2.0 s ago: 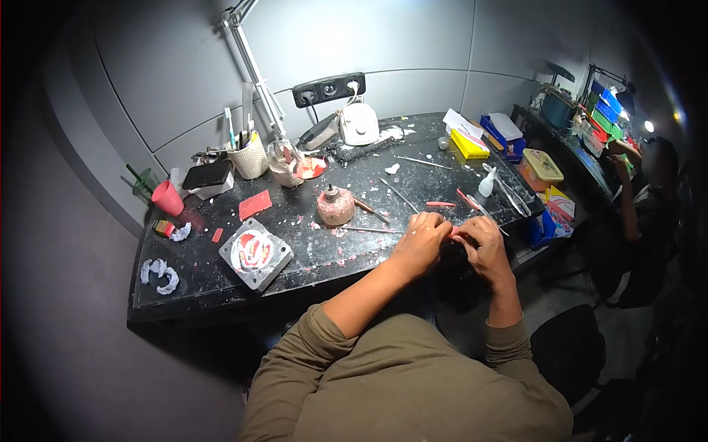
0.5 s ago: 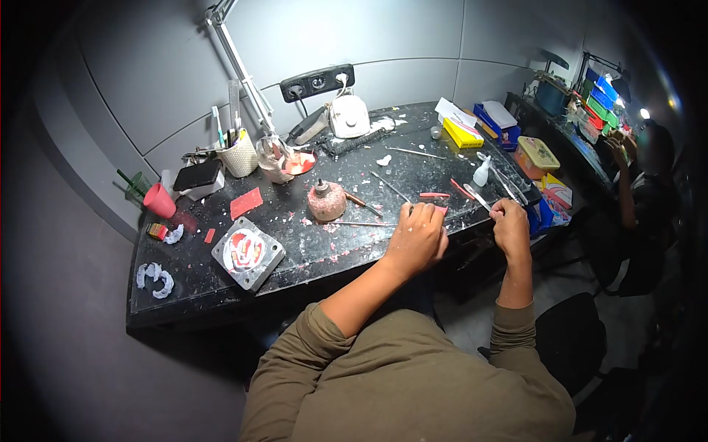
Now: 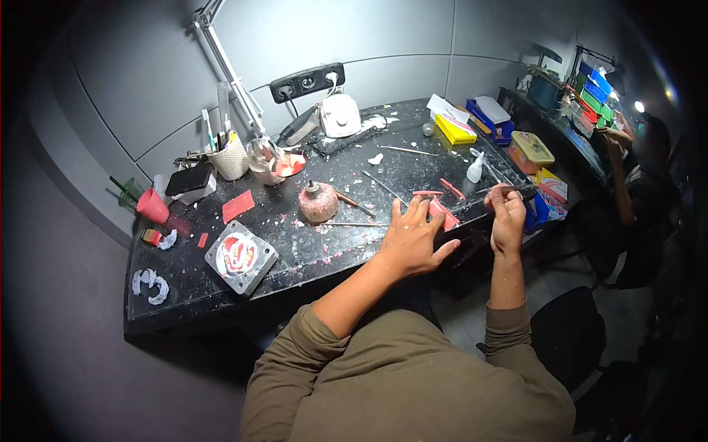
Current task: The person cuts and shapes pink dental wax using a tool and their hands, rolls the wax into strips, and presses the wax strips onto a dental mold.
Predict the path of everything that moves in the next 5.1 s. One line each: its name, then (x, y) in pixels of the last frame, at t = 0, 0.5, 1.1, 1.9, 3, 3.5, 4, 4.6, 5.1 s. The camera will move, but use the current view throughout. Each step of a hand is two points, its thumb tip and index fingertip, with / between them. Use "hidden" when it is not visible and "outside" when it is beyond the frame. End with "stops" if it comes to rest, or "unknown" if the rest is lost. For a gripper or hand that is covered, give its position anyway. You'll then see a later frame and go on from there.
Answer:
flat metal wax knife: (509, 189) (461, 227) (454, 226) (463, 239) (494, 238) (478, 205) (483, 190) (496, 197) (496, 197)
left hand: (457, 244)/(440, 214) (448, 243)/(433, 208) (436, 233)/(434, 214) (435, 224)/(434, 217) (435, 222)/(436, 203) (436, 223)/(436, 205) (439, 237)/(438, 223) (437, 232)/(431, 225) (439, 229)/(441, 221)
right hand: (493, 187)/(492, 187) (451, 216)/(450, 203) (443, 217)/(440, 208) (452, 226)/(450, 217) (484, 215)/(478, 209) (463, 196)/(468, 198) (478, 199)/(487, 192) (444, 233)/(447, 226) (458, 226)/(461, 224)

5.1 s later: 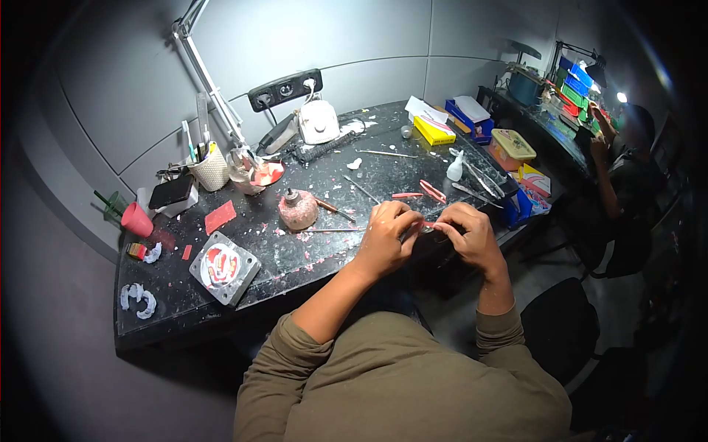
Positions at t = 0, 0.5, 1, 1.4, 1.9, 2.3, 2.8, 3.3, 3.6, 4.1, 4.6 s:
pink wax sheet: (427, 225) (422, 223) (419, 218) (412, 210) (419, 228) stops
left hand: (420, 230)/(421, 223) (417, 229)/(421, 219) (406, 221)/(404, 217) (401, 216)/(398, 214) (408, 237)/(411, 231) (414, 233)/(414, 228) stops
right hand: (438, 226)/(442, 224) (432, 227)/(434, 221) (429, 235)/(435, 222) (431, 239)/(432, 228) (424, 237)/(427, 229) (425, 236)/(429, 228) (426, 233)/(430, 226) (429, 229)/(428, 225) (428, 232)/(434, 225) (427, 232)/(429, 226) (439, 237)/(435, 225)

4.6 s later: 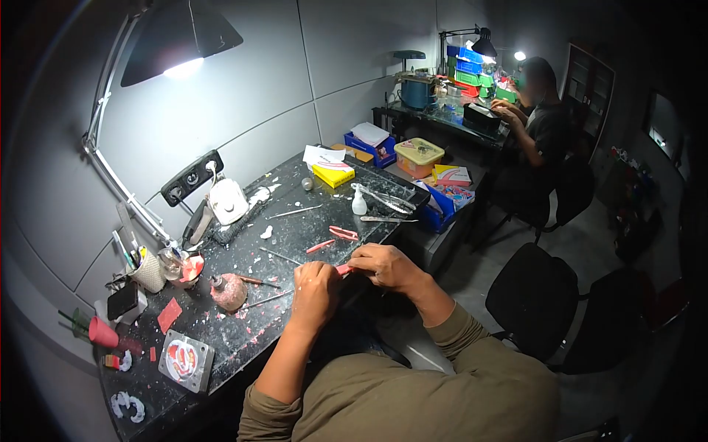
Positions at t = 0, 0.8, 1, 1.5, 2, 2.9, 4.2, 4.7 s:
right hand: (362, 273)/(352, 265) (354, 272)/(352, 267) (351, 271)/(352, 265) (351, 272)/(353, 266) (351, 274)/(362, 265) (345, 276)/(351, 269) (349, 275)/(354, 270) (350, 274)/(357, 266)

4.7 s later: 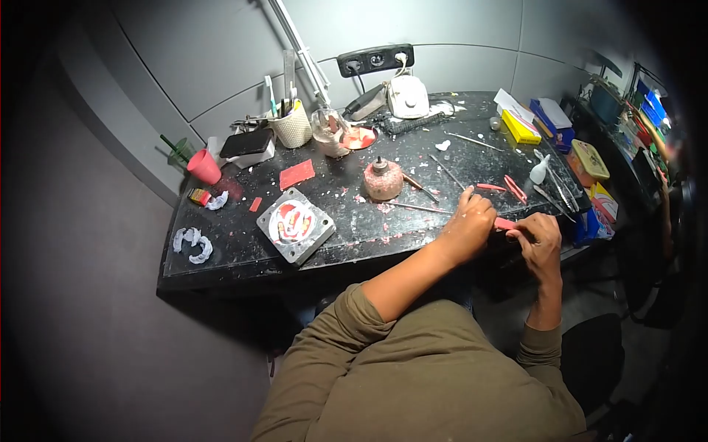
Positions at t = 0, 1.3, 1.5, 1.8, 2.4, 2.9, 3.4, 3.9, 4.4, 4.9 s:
pink wax sheet: (503, 224) (502, 219) (506, 218) (508, 219) (500, 210) (498, 208) (499, 209) (500, 212) (506, 218) (508, 222)
flat metal wax knife: (553, 202) (552, 202) (553, 203) (572, 211) (518, 237) (516, 234) (513, 236) (519, 248) (520, 251) (526, 259)
left hand: (483, 227)/(489, 224) (503, 241)/(500, 219) (499, 242)/(501, 217) (498, 241)/(501, 217) (493, 235)/(499, 212) (494, 230)/(497, 215) (492, 227)/(496, 218) (492, 227)/(497, 215) (492, 227)/(500, 211) (492, 226)/(500, 210)
right hand: (509, 232)/(519, 229) (561, 214)/(564, 211) (561, 217)/(562, 214) (549, 205)/(553, 204) (511, 223)/(511, 213) (508, 218)/(507, 209) (508, 221)/(504, 212) (512, 230)/(510, 220) (515, 233)/(512, 223) (523, 242)/(520, 231)

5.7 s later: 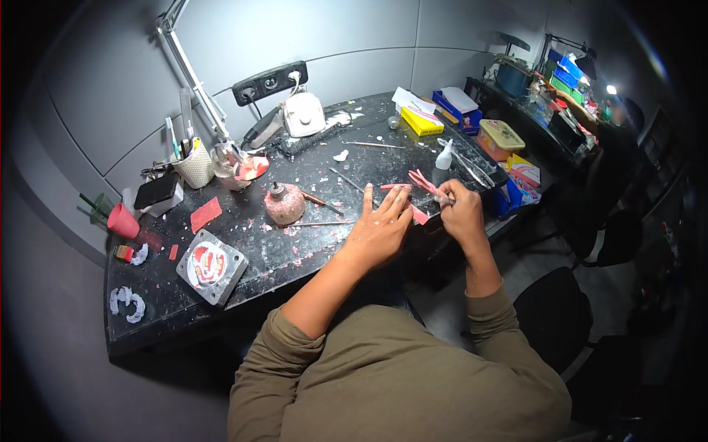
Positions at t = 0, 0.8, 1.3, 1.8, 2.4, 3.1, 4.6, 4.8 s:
flat metal wax knife: (445, 201) (468, 183) stops
left hand: (402, 224)/(408, 205) (403, 239)/(407, 222) (398, 228)/(400, 228) (395, 229)/(399, 224) (404, 223)/(403, 222) (398, 224)/(400, 220) stops
right hand: (438, 192)/(442, 193) (420, 225)/(420, 213) (415, 229)/(421, 224) (412, 229)/(414, 224) (416, 223)/(413, 220) (414, 221)/(418, 218) (421, 223)/(430, 221) (421, 222)/(431, 221)

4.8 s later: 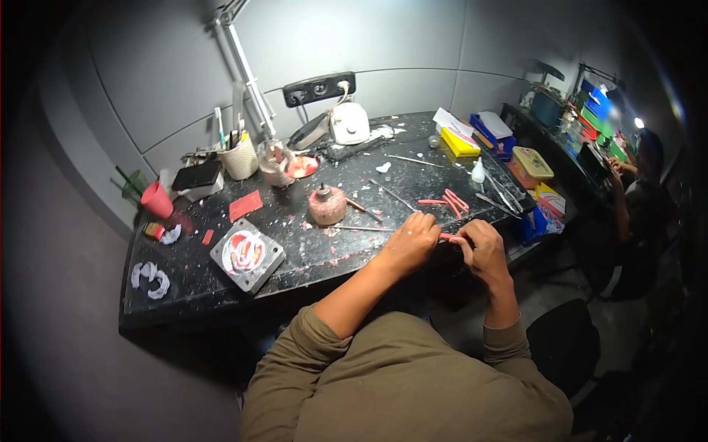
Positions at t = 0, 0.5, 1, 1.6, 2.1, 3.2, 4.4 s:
pink wax sheet: (449, 238) (449, 234) (449, 234) (450, 230) (440, 218) (445, 226) (436, 218)
flat metal wax knife: (498, 206) (498, 206) (498, 206) (498, 206) (496, 205) (516, 212) (462, 240)
left hand: (431, 240)/(433, 237) (430, 237)/(430, 233) (429, 236)/(431, 234) (428, 235)/(429, 232) (437, 237)/(435, 225) (441, 259)/(444, 232) (430, 249)/(435, 221)
right hand: (453, 238)/(463, 237) (458, 234)/(466, 234) (457, 233)/(465, 234) (464, 233)/(469, 229) (511, 215)/(515, 206) (490, 214)/(489, 211) (448, 229)/(445, 219)

